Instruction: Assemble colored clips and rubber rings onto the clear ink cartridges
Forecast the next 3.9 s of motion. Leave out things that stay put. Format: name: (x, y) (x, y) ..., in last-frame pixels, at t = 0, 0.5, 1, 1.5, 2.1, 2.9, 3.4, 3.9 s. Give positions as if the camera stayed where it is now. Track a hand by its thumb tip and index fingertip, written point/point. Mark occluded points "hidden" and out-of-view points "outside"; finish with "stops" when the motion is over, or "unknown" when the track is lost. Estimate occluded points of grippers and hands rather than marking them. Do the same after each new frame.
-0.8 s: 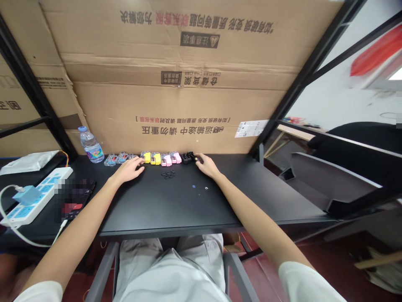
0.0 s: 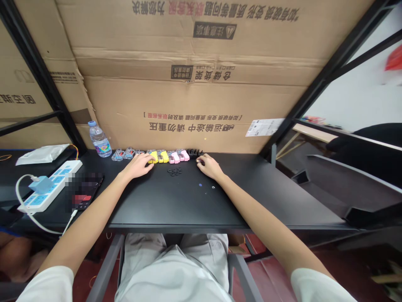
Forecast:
clear ink cartridge: (150, 154) (150, 156) (150, 160) (151, 162) (156, 162) (162, 163) (166, 174) (166, 174)
yellow cartridge clip: (155, 157) (154, 159) (154, 162) (154, 163) (163, 162) (175, 168) (177, 181) (178, 182)
left hand: (153, 164)/(156, 162) (152, 165)/(155, 160) (154, 169)/(153, 166) (156, 171)/(155, 161) (165, 172)/(162, 154) (168, 166)/(171, 163) (175, 186)/(175, 178) (175, 187)/(175, 180)
right hand: (199, 163)/(196, 162) (197, 164)/(193, 161) (196, 165)/(193, 163) (195, 166)/(191, 164) (187, 168)/(181, 162) (177, 172)/(179, 170) (191, 152)/(199, 168) (176, 152)/(186, 162)

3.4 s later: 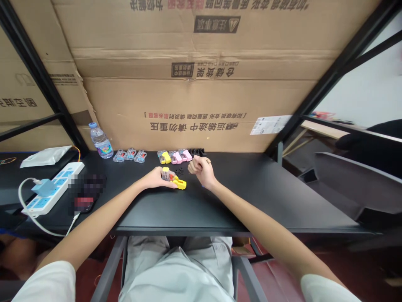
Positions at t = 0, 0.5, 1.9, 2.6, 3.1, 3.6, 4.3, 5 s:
clear ink cartridge: (168, 175) (168, 175) (168, 177) (168, 177) (164, 170) (160, 162) (165, 162) (164, 162)
yellow cartridge clip: (180, 183) (180, 184) (180, 186) (181, 186) (177, 175) (173, 165) (175, 167) (175, 168)
right hand: (193, 153)/(202, 169) (178, 153)/(189, 163) (177, 165)/(188, 172) (176, 165)/(188, 171) (180, 155)/(190, 166) (187, 154)/(196, 162) (173, 170)/(174, 170) (173, 170)/(175, 170)

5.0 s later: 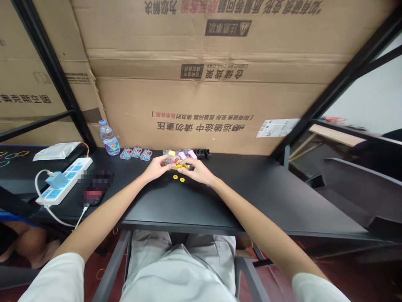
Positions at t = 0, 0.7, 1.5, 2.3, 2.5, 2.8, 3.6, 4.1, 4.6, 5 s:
clear ink cartridge: (171, 160) (170, 163) (158, 168) (134, 173) (128, 172) (126, 170) (122, 165) stops
yellow cartridge clip: (181, 166) (181, 170) (213, 164) stops
clear ink cartridge: (166, 154) (166, 154) (166, 154) (166, 154) (166, 154) (166, 154) (161, 166) (159, 167) (171, 170) (168, 162)
yellow cartridge clip: (171, 156) (171, 156) (171, 156) (171, 156) (171, 156) (171, 156) (167, 166) (164, 168) (176, 171) (182, 165)
left hand: (176, 165)/(176, 160) (177, 167)/(178, 160) (162, 168)/(162, 161) (151, 166)/(143, 170) (146, 163)/(137, 167) (142, 159)/(135, 161) (169, 174)/(169, 157) (167, 177)/(168, 163) (181, 173)/(180, 163) (174, 166)/(178, 161)
right hand: (178, 168)/(180, 168) (181, 165)/(182, 168) (214, 162)/(216, 165) (201, 156)/(199, 155) (187, 163)/(184, 159) (184, 166)/(179, 159) (177, 178)/(168, 175) (184, 178)/(173, 176) (179, 175)/(173, 167) (182, 169)/(181, 162)

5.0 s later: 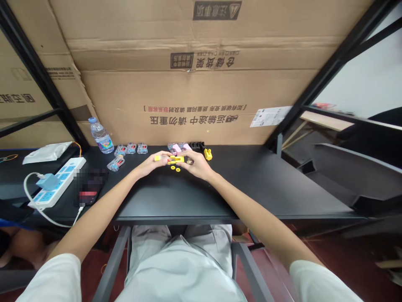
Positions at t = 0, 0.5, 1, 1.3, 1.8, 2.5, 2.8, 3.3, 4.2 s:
clear ink cartridge: (163, 158) (170, 170) (171, 171) (171, 170) stops
yellow cartridge clip: (177, 159) (182, 179) (183, 181) (183, 180) (183, 181) (183, 178) stops
left hand: (169, 161)/(173, 156) (177, 183)/(178, 174) (179, 185)/(179, 177) (179, 184)/(178, 177) (179, 184)/(177, 178) (179, 181)/(179, 173) stops
right hand: (177, 163)/(177, 157) (193, 146)/(202, 159) (185, 156)/(196, 165) (183, 157)/(195, 166) (182, 156)/(194, 165) (185, 149)/(195, 162) (187, 154)/(196, 166) (187, 154)/(195, 167) (182, 151)/(190, 168)

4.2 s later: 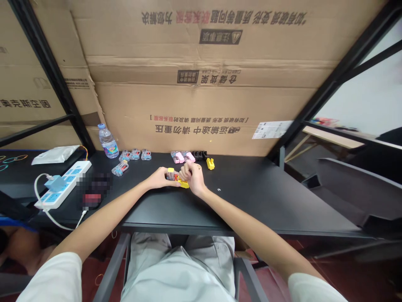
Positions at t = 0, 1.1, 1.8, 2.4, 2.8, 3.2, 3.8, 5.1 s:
clear ink cartridge: (172, 175) (168, 171) (167, 162) (171, 161) (173, 164) (161, 158) hidden hidden
yellow cartridge clip: (183, 184) (179, 180) (178, 168) (178, 173) (181, 173) (189, 168) (205, 165) (205, 165)
left hand: (181, 187)/(179, 181) (177, 180)/(175, 176) (175, 172)/(173, 160) (173, 165)/(173, 163) (175, 167)/(175, 163) (163, 160)/(162, 146) (157, 165)/(157, 165) (159, 165)/(162, 163)
right hand: (186, 160)/(192, 176) (189, 160)/(196, 176) (179, 171)/(179, 166) (178, 168)/(177, 170) (182, 169)/(184, 173) (193, 166)/(192, 168) (182, 169)/(181, 164) (179, 167)/(175, 163)

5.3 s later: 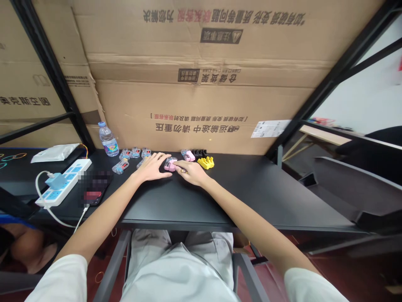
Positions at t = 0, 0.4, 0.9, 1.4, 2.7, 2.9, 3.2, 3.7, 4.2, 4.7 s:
clear cartridge with pink clip: (170, 165) (166, 170) (168, 167) (173, 163) (175, 174) (174, 174) (174, 174) (176, 175) (174, 169) (171, 167)
left hand: (170, 174)/(172, 156) (171, 179)/(170, 165) (172, 175)/(168, 166) (171, 161)/(170, 159) (177, 181)/(177, 173) (177, 181)/(177, 173) (177, 181)/(177, 173) (179, 182)/(179, 174) (177, 176)/(175, 170) (172, 171)/(174, 165)
right hand: (177, 168)/(171, 164) (179, 173)/(171, 168) (175, 171)/(171, 165) (180, 168)/(182, 166) (187, 166)/(184, 171) (186, 166)/(183, 172) (186, 167)/(183, 172) (185, 157)/(183, 170) (190, 155)/(187, 164) (180, 171)/(178, 169)

